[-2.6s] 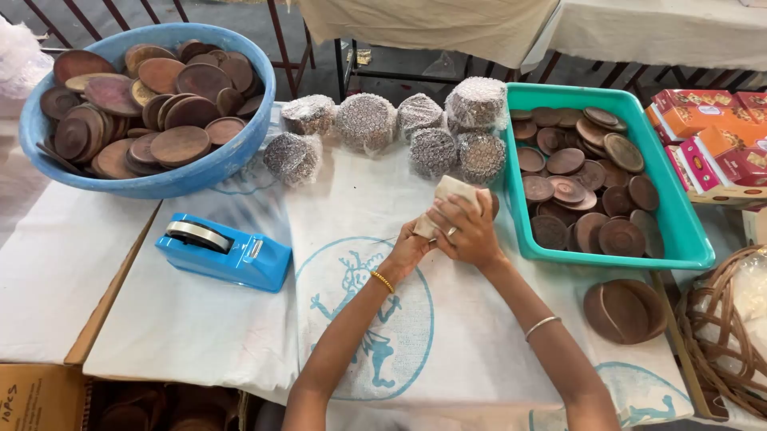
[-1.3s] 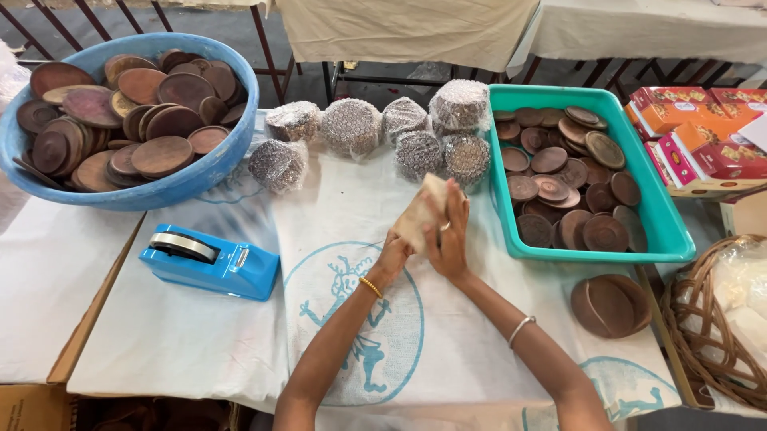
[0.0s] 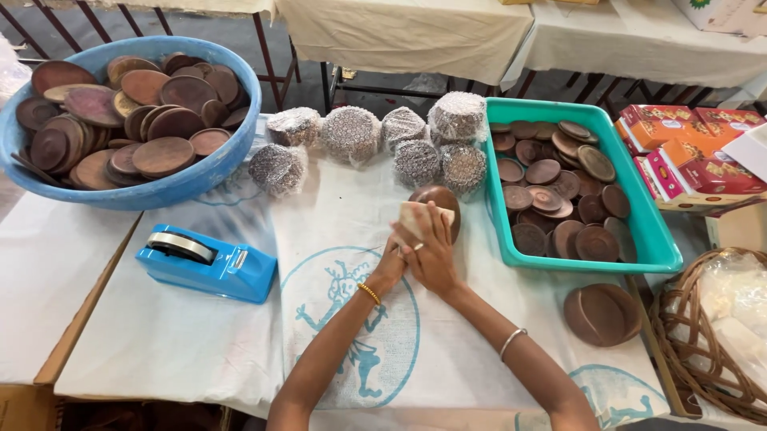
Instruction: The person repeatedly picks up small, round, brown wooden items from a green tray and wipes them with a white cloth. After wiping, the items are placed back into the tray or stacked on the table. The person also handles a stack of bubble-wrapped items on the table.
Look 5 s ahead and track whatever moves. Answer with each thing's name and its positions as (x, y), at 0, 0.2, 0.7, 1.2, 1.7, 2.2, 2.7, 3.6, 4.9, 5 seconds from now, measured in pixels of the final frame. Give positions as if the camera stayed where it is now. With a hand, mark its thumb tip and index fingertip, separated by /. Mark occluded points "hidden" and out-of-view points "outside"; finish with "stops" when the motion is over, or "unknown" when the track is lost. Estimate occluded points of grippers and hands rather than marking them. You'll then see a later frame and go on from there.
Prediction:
off-white wiping cloth: (422, 220) (420, 220) (467, 220) (476, 225) (422, 241) (415, 217) (428, 245) (431, 212) (419, 245) (418, 244)
round notched wooden coaster holder: (435, 213) (439, 219) (438, 221) (444, 212) (413, 221) (414, 223) (418, 228) (421, 233) (414, 226) (411, 225)
left hand: (411, 239)/(411, 222) (420, 243)/(425, 227) (416, 231)/(428, 217) (418, 233)/(423, 225) (385, 228)/(420, 219) (380, 220)/(412, 205) (387, 225)/(418, 219) (408, 237)/(418, 219) (385, 228)/(409, 218) (381, 226)/(406, 217)
right hand: (406, 243)/(394, 222) (416, 223)/(409, 207) (477, 205)/(456, 197) (487, 212)/(464, 198) (438, 221)/(437, 212) (413, 229)/(406, 217) (433, 256)/(425, 254) (439, 233)/(439, 228) (412, 250)/(407, 241) (414, 256)/(409, 248)

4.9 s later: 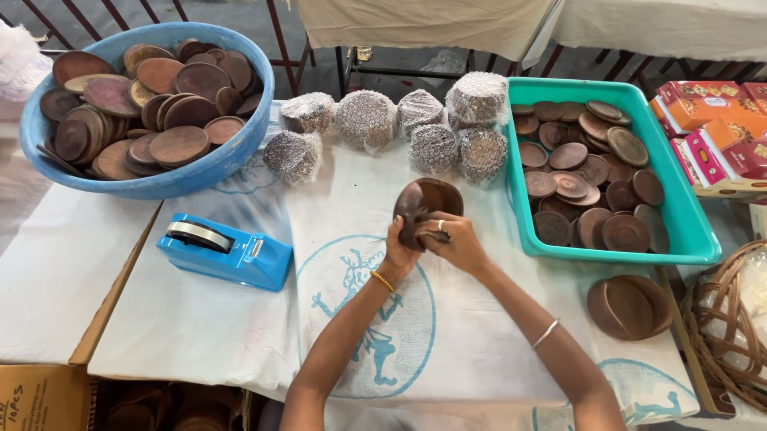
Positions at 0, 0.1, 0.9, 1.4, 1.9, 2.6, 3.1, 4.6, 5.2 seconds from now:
off-white wiping cloth: (431, 232) (431, 231) (451, 208) (438, 256) (576, 171) (765, 197) outside outside outside
round notched wooden coaster holder: (428, 212) (425, 211) (434, 220) (434, 216) (421, 205) (428, 213) (446, 209) stops
round wooden coaster: hidden hidden hidden hidden hidden hidden (578, 175) (458, 182) (443, 210)
left hand: (397, 214)/(423, 204) (394, 212)/(419, 203) (408, 216)/(434, 205) (409, 220)/(429, 211) (406, 208)/(410, 189) (415, 207)/(411, 192) (565, 187)/(585, 179) (463, 210)/(469, 148) (442, 234)/(451, 167)
right hand: (424, 237)/(419, 228) (427, 243)/(421, 235) (454, 218)/(453, 214) (434, 249)/(432, 235) (608, 161)/(613, 155) outside outside outside outside

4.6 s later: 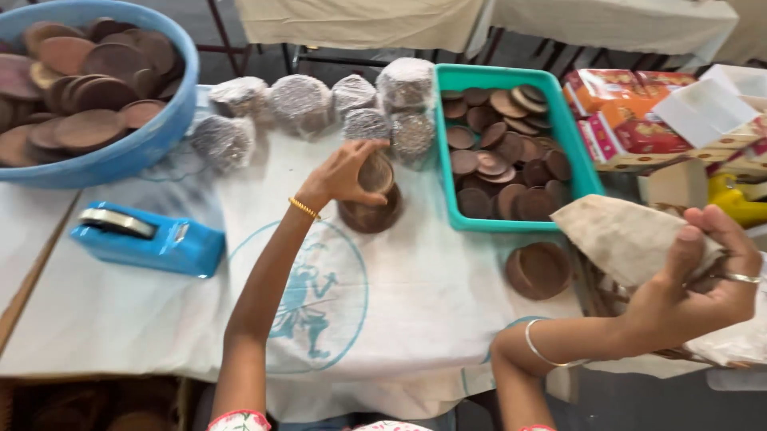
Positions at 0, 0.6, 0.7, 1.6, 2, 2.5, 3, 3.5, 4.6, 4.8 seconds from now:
off-white wiping cloth: (629, 238) (621, 246) (623, 243) (423, 208) (321, 169) (318, 174) (318, 180) (325, 183) (330, 190) (333, 191)
round wooden coaster: (375, 175) (362, 202) (362, 202) (362, 202) (362, 202) (362, 202) (362, 202) hidden hidden hidden
left hand: (384, 203)/(388, 142) (369, 227)/(376, 161) (365, 230)/(371, 169) (423, 242)/(409, 146) (311, 154)/(320, 131) (305, 163)/(314, 135) (297, 168)/(308, 141) (302, 171)/(310, 147) (308, 178)/(321, 154) (312, 179)/(325, 156)
right hand: (696, 221)/(714, 213) (677, 227)/(709, 215) (680, 224)/(712, 216) (438, 183)/(436, 166) (538, 195)/(568, 210) (531, 192)/(556, 182) (481, 156)/(490, 152) (409, 178)/(413, 169) (506, 220)/(509, 180) (549, 184)/(572, 172)

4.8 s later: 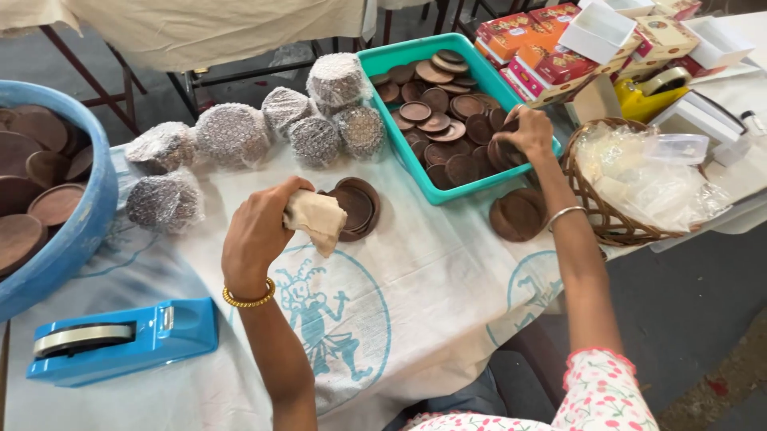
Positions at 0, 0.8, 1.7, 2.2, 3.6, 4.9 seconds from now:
off-white wiping cloth: (316, 218) (314, 218) (310, 215) (314, 216) (304, 253) (304, 253)
round dark wooden coaster: hidden hidden (504, 123) (507, 136) (351, 208) hidden
round reddish wooden coaster: hidden hidden hidden (528, 144) (254, 155) (354, 203)
left hand: (301, 214)/(308, 187) (302, 213)/(311, 184) (297, 213)/(304, 182) (296, 213)/(301, 185) (254, 162)/(240, 158) (368, 234)/(342, 180)
right hand: (494, 141)/(508, 124) (492, 156)/(505, 139) (501, 137)/(496, 107) (516, 146)/(512, 122) (364, 226)/(351, 217) (363, 209)/(371, 178)

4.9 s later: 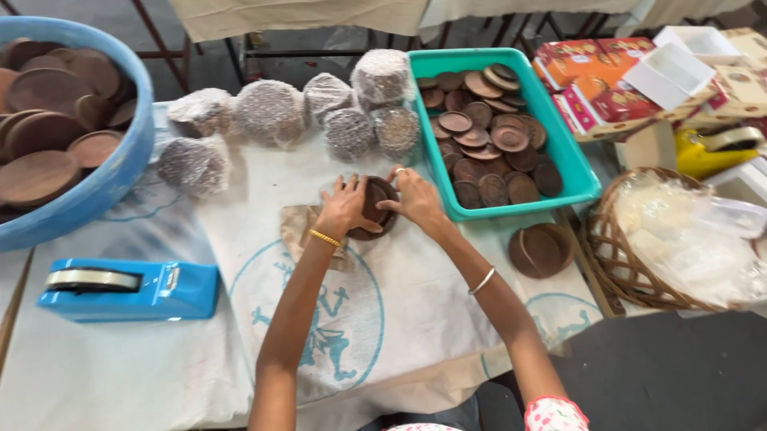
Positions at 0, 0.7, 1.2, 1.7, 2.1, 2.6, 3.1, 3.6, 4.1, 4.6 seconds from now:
round brown wooden coaster: hidden hidden (491, 77) (527, 57) (407, 134) (367, 213) hidden hidden hidden hidden
round olive-brown wooden coaster: hidden hidden (487, 83) (500, 87) (366, 156) (289, 137) (366, 215) (370, 212) (361, 215) (361, 215)
left hand: (379, 235)/(365, 176) (374, 235)/(352, 178) (373, 236)/(353, 179) (385, 220)/(359, 166) (358, 170)/(350, 145) (280, 150)/(263, 131) (358, 195)/(348, 176) (361, 243)/(355, 197) (331, 238)/(321, 175) (331, 237)/(318, 175)
right hand: (378, 209)/(392, 180) (466, 96)/(485, 76) (508, 82)/(507, 75) (523, 71)/(536, 63) (427, 128)/(413, 120) (377, 191)/(387, 178) (402, 182)/(409, 148) (413, 180)/(418, 146) (380, 255)/(347, 187) (379, 247)/(351, 191)

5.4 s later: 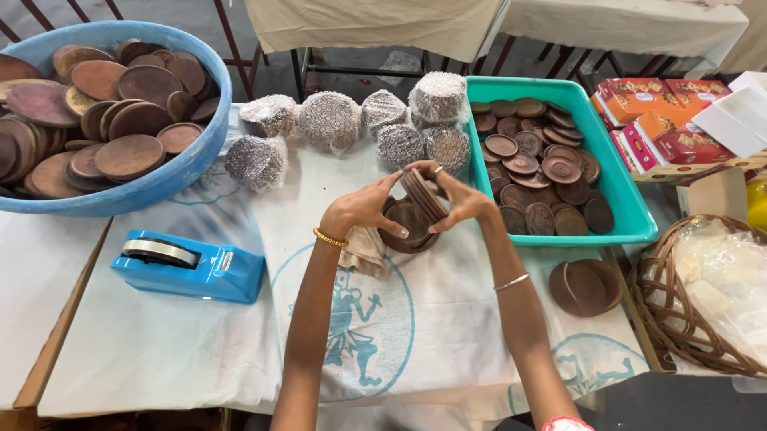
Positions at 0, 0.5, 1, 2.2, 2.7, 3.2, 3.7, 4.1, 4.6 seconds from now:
off-white wiping cloth: (364, 249) (364, 249) (364, 249) (404, 205) (403, 222) (389, 234) (417, 219) (419, 218) (421, 203)
round wooden coaster: (407, 224) (407, 224) (418, 216) (410, 219) (402, 245) (421, 245) (409, 249) stops
round brown wooden coaster: (421, 198) (468, 263) hidden hidden hidden hidden hidden hidden hidden
round olive-brown wooden coaster: (429, 194) (472, 257) (466, 249) (476, 259) stops
left hand: (401, 239)/(395, 171) (439, 244)/(418, 188) (422, 239)/(420, 182) (364, 185)/(402, 164) (359, 206)/(392, 186) (366, 205)/(406, 191) (372, 201)/(408, 189) stops
right hand: (434, 234)/(409, 169) (486, 294)/(476, 241) (453, 293)/(456, 214) (391, 220)/(393, 191) (389, 232)/(403, 197) (386, 234)/(377, 210) (410, 211)/(406, 187) (414, 209)/(406, 186) (421, 207)/(422, 174)

